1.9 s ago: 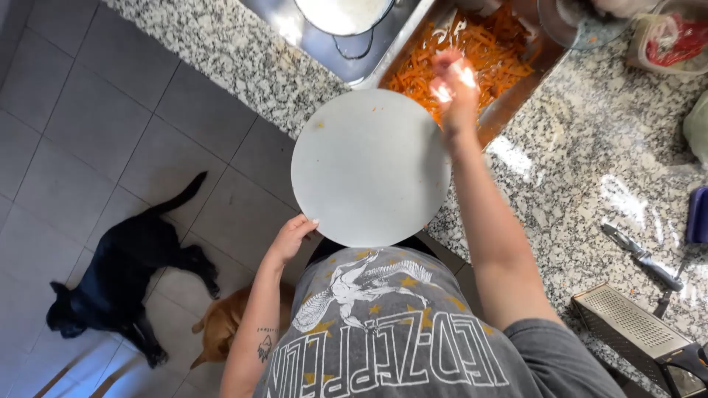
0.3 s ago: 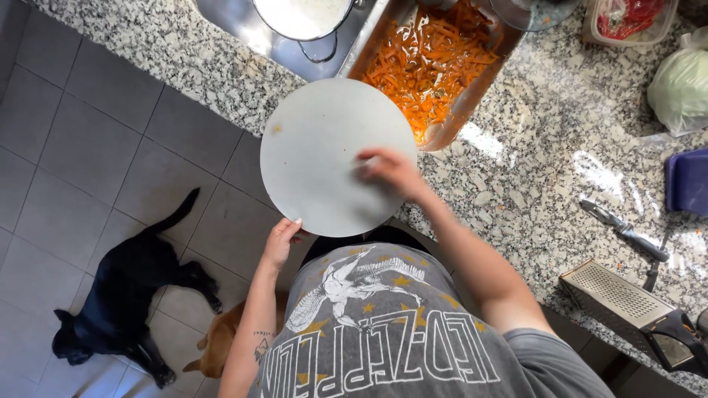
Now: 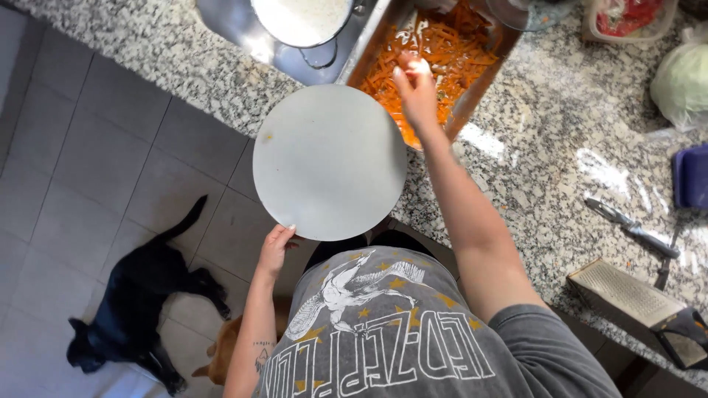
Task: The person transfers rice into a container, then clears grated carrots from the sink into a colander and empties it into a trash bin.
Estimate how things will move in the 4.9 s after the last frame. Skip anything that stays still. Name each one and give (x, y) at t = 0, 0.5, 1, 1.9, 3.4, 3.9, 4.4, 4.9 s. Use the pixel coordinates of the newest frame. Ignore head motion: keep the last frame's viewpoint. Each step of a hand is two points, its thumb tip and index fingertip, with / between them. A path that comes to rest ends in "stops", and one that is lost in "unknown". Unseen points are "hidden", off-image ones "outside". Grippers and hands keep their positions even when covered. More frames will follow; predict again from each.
round white cutting mat: (330, 161) (225, 120) (258, 155) (241, 124) (498, 150) (596, 179) stops
left hand: (292, 228)/(296, 230) (215, 155)/(214, 98) (201, 198)/(198, 207) (191, 151)/(189, 117) (538, 200)/(562, 186) (531, 288)/(522, 265) unknown
right hand: (390, 77)/(391, 66) (478, 162)/(475, 146) (503, 173)/(533, 193) (426, 140)/(441, 152) (527, 256)/(529, 254) (541, 262)/(541, 259) (568, 240)/(578, 218) (493, 238)/(505, 212)

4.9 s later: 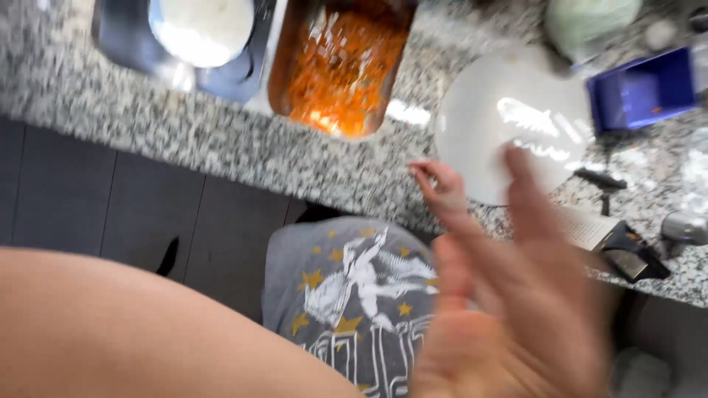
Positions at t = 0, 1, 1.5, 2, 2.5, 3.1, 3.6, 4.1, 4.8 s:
left hand: (432, 223)/(462, 183) outside outside outside (259, 59)/(267, 54) (322, 69)/(328, 67) (278, 20)/(284, 5) outside (160, 156)/(177, 170)
right hand: (412, 193)/(417, 166) (379, 179)/(377, 170) (394, 183)/(393, 177) (370, 116)/(364, 112) outside (343, 11)/(345, 7) (332, 98)/(336, 100) (358, 102)/(348, 91) (424, 41)/(405, 9)

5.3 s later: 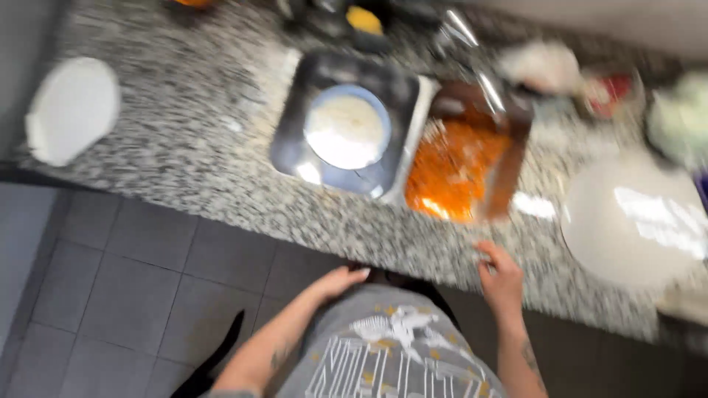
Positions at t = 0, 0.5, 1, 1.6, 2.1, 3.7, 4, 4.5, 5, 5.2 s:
white cabinet door: hidden hidden (416, 265) (485, 321) (508, 336) (507, 328) stops
clear plastic container: hidden hidden hidden hidden hidden (455, 244) (455, 257) (436, 299) (434, 299) (445, 307)
small teal lid: hidden hidden hidden hidden hidden (456, 240) (456, 252) (440, 290) (430, 305) (432, 280)
left hand: (374, 274)/(357, 276) (378, 273)/(387, 272) (397, 358)/(393, 320) outside outside (444, 248)/(445, 247) (441, 269)/(446, 267) (429, 294)/(443, 272) (426, 292)/(425, 286) (427, 271)/(428, 262)
right hand: (479, 263)/(476, 246) outside/(485, 389) outside outside outside unknown

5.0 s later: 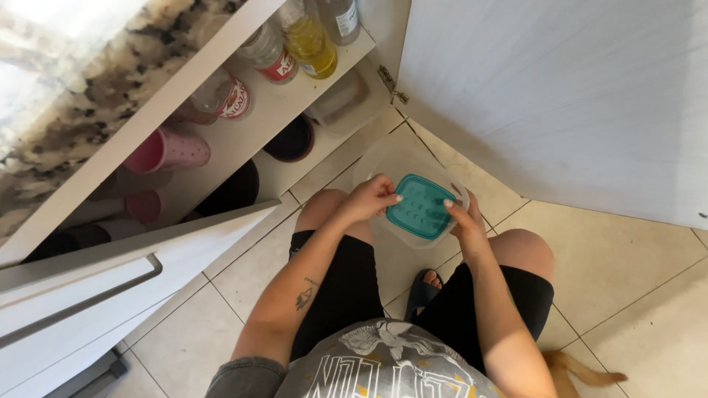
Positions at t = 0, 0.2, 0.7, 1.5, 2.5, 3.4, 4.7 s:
white cabinet door: (559, 105) (559, 105) (559, 105) outside outside hidden hidden
clear plastic container: (412, 193) (439, 186) (429, 185) hidden hidden hidden hidden
small teal lid: (420, 206) (384, 173) (341, 83) (341, 83) hidden hidden hidden
left hand: (395, 196)/(390, 188) (360, 170)/(354, 157) (359, 141)/(355, 147) unknown
right hand: (447, 203)/(456, 183) (465, 194)/(483, 187) (466, 201)/(477, 191) unknown

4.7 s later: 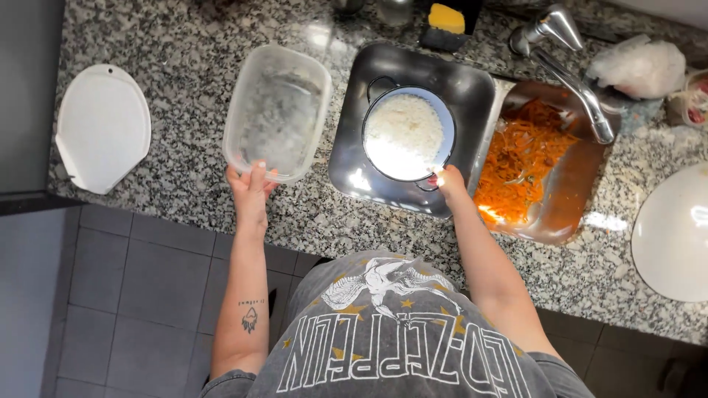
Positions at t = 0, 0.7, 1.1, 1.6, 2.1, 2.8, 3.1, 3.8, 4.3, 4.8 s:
clear plastic container: (277, 113) (224, 160) (88, 127) (36, 85) (22, 85) (73, 92) (100, 95) (98, 92) outside outside
light blue enamel colander: (408, 134) (406, 155) (318, 109) (270, 96) (257, 91) (246, 91) (248, 77) (259, 80) (317, 104) (248, 115)
cooked white rice: (403, 136) (390, 166) (248, 113) (143, 85) (68, 80) outside outside stops
left hand: (264, 161)/(235, 159) (233, 162)/(233, 160) (248, 146)/(242, 144) (250, 134)/(244, 135) (247, 137)/(240, 136) (256, 140)/(249, 141) (261, 143)/(255, 143) (257, 149)/(254, 147) (219, 163)/(218, 172) (303, 91)/(307, 71)
right hand: (432, 167)/(435, 172) (427, 200)/(444, 204) (343, 177)/(358, 180) (300, 163)/(303, 170) (290, 157)/(294, 168) (274, 147)/(283, 167) (275, 149)/(277, 169) (289, 166)/(290, 179) (344, 168)/(357, 191) (328, 167)/(314, 207)

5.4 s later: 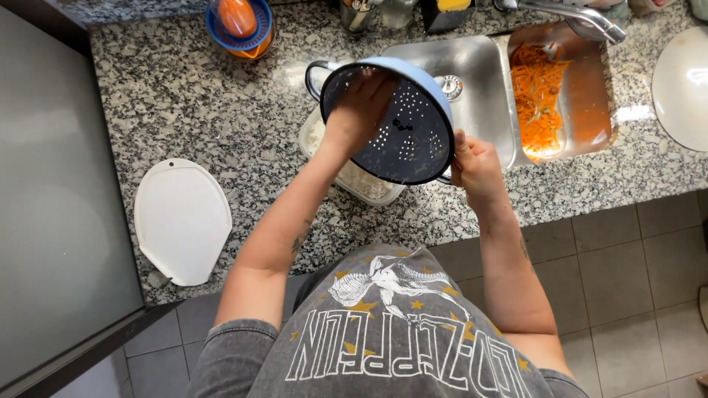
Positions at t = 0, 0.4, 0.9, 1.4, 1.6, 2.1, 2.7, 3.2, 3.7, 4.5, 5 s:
clear plastic container: (352, 160) (352, 160) (352, 160) (352, 160) (352, 160) (352, 160) (352, 160) (352, 160) (352, 160) (352, 160) (440, 93)
light blue enamel colander: (387, 121) (394, 109) (396, 92) (386, 99) (391, 94) (391, 97) (383, 95) (478, 98) (445, 109) (443, 99) (443, 99)
cooked white rice: (352, 166) (352, 166) (352, 166) (352, 166) (352, 166) (352, 166) (352, 166) (352, 166) (352, 166) (352, 166) (444, 90)
left hand: (392, 99)/(394, 88) (371, 95)/(375, 78) (376, 88)/(385, 77) (439, 135)/(440, 120) (423, 119)/(431, 97) (430, 188)/(418, 129) (397, 176)/(401, 147) (363, 142)/(363, 134) (363, 132)/(363, 127) (333, 125)/(332, 113) (312, 154)/(313, 149)
right hand: (458, 128)/(459, 165) (465, 124)/(459, 159) (471, 122)/(463, 152) (470, 119)/(462, 151) (470, 116)/(460, 150) (463, 117)/(452, 153) (442, 115)/(447, 150) (519, 121)/(513, 151) (472, 139)/(473, 140) (464, 137)/(475, 134) (419, 176)/(418, 187)

